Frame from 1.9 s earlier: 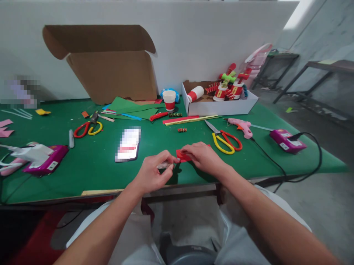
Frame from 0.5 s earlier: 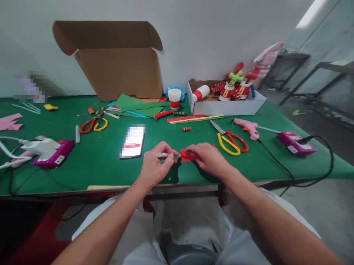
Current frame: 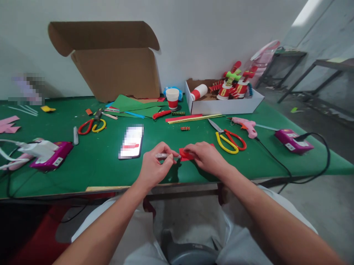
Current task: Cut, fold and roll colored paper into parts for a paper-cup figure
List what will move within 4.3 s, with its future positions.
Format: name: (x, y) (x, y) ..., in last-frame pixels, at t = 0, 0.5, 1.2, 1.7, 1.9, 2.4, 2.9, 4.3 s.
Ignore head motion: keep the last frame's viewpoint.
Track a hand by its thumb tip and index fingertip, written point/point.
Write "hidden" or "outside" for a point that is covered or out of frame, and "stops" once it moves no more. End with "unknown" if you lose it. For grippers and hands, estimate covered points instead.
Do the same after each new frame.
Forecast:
white pen: (165, 155) (153, 144) (150, 144) (156, 144) stops
red bottle cap: (185, 154) (186, 153) (203, 132) (203, 133) (201, 133) (186, 151) stops
left hand: (173, 156)/(172, 157) (149, 139)/(146, 141) (151, 139)/(147, 140) (159, 140)/(157, 143) (160, 141)/(158, 144) (159, 141)/(159, 145) (158, 141)/(158, 144) (161, 142)/(159, 142)
right hand: (191, 155)/(184, 153) (189, 152)/(183, 151) (200, 137)/(197, 132) (204, 136)/(198, 130) (201, 137)/(196, 128) (189, 156)/(182, 151) (186, 157)/(178, 152) (186, 156)/(183, 150)

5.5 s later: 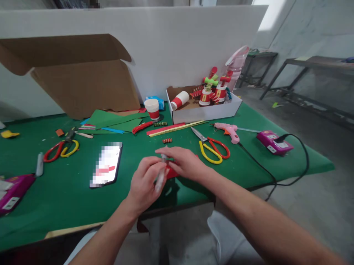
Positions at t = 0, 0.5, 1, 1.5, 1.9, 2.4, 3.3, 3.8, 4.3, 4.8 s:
white pen: (162, 173) (193, 147) (186, 149) (184, 149) (184, 149) (184, 150) (180, 149) (177, 166) (176, 165) (175, 145)
left hand: (161, 170)/(168, 164) (164, 173)/(169, 160) (165, 171)/(170, 167) (168, 174)/(168, 164) (167, 172)/(169, 167) (167, 172)/(170, 166) (167, 173)/(170, 167) (162, 172)/(167, 165) (158, 189)/(168, 171) (160, 190)/(168, 169)
right hand: (169, 160)/(156, 154) (177, 140)/(174, 145) (170, 156)/(173, 157) (170, 150)/(173, 155) (170, 149)/(173, 154) (171, 154)/(175, 158) (169, 150)/(170, 153) (171, 166)/(173, 170) (173, 165)/(172, 168) (168, 140)/(167, 150)

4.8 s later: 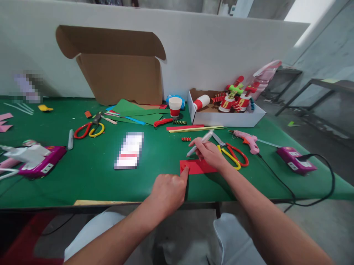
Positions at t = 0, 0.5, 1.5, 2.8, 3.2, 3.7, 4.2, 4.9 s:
white pen: (199, 144) (187, 142) (183, 144) (197, 147) (199, 148) (200, 149) (201, 150) (203, 151)
right hand: (194, 139)/(190, 148) (181, 143)/(188, 148) (178, 145)/(184, 152) (192, 146)/(195, 152) (192, 147)/(195, 154) (194, 147)/(196, 155) stops

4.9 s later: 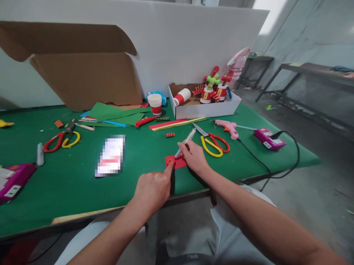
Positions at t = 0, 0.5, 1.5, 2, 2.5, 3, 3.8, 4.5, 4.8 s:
white pen: (185, 144) (187, 146) (192, 144) (190, 145) (191, 147) (192, 147) (174, 180) (176, 175) (180, 173)
right hand: (179, 143)/(181, 149) (180, 144)/(183, 151) (181, 142)/(184, 149) (179, 144)/(182, 149) (178, 146)/(182, 151) (181, 145)/(186, 149) (180, 174)/(180, 176) (180, 171)/(181, 174) (181, 168)/(183, 172)

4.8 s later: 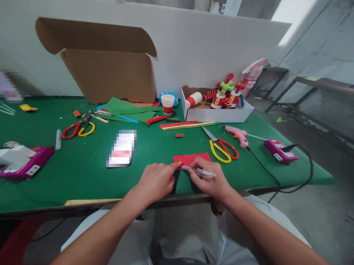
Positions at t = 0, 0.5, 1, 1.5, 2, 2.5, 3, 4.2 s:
white pen: (200, 172) (202, 170) (225, 147) (204, 142) stops
wide red paper strip: (192, 160) (192, 160) (192, 160) (192, 160) (192, 160) (192, 160) (185, 168) (191, 144)
red bottle cap: (178, 161) (179, 162) (180, 163) (183, 162) (169, 148) (170, 143) stops
left hand: (169, 174)/(180, 163) (169, 174)/(179, 163) (170, 170)/(179, 163) (184, 167)/(184, 157) (171, 150)/(173, 145) (173, 153)/(174, 153) (172, 157)/(173, 160) (184, 153)/(178, 153)
right hand: (190, 169)/(192, 173) (191, 167)/(194, 171) (208, 143)/(206, 140) (204, 146)/(194, 137) (207, 142)/(198, 132) (183, 164)/(182, 155) (183, 159)/(181, 147) (189, 144)/(187, 139)

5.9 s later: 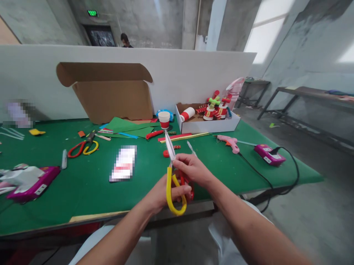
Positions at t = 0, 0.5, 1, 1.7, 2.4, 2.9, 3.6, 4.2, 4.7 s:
wide red paper strip: (182, 179) (183, 177) (174, 188) (177, 144) (196, 135) (203, 128) (202, 131) stops
large scissors with yellow and red handles: (175, 175) (158, 166) (156, 160) (160, 138) (171, 143) (170, 149) (174, 153) stops
left hand: (193, 188)/(189, 190) (174, 173)/(169, 176) (173, 167)/(165, 168) (170, 144)/(164, 146) (169, 150)/(166, 150) (166, 158)/(164, 156) (170, 160)/(168, 158) stops
right hand: (173, 158)/(172, 165) (187, 160)/(186, 158) (184, 162)/(181, 161) (171, 151)/(171, 146) (184, 138)/(185, 140) (190, 128)/(196, 137) (191, 135)/(192, 141) stops

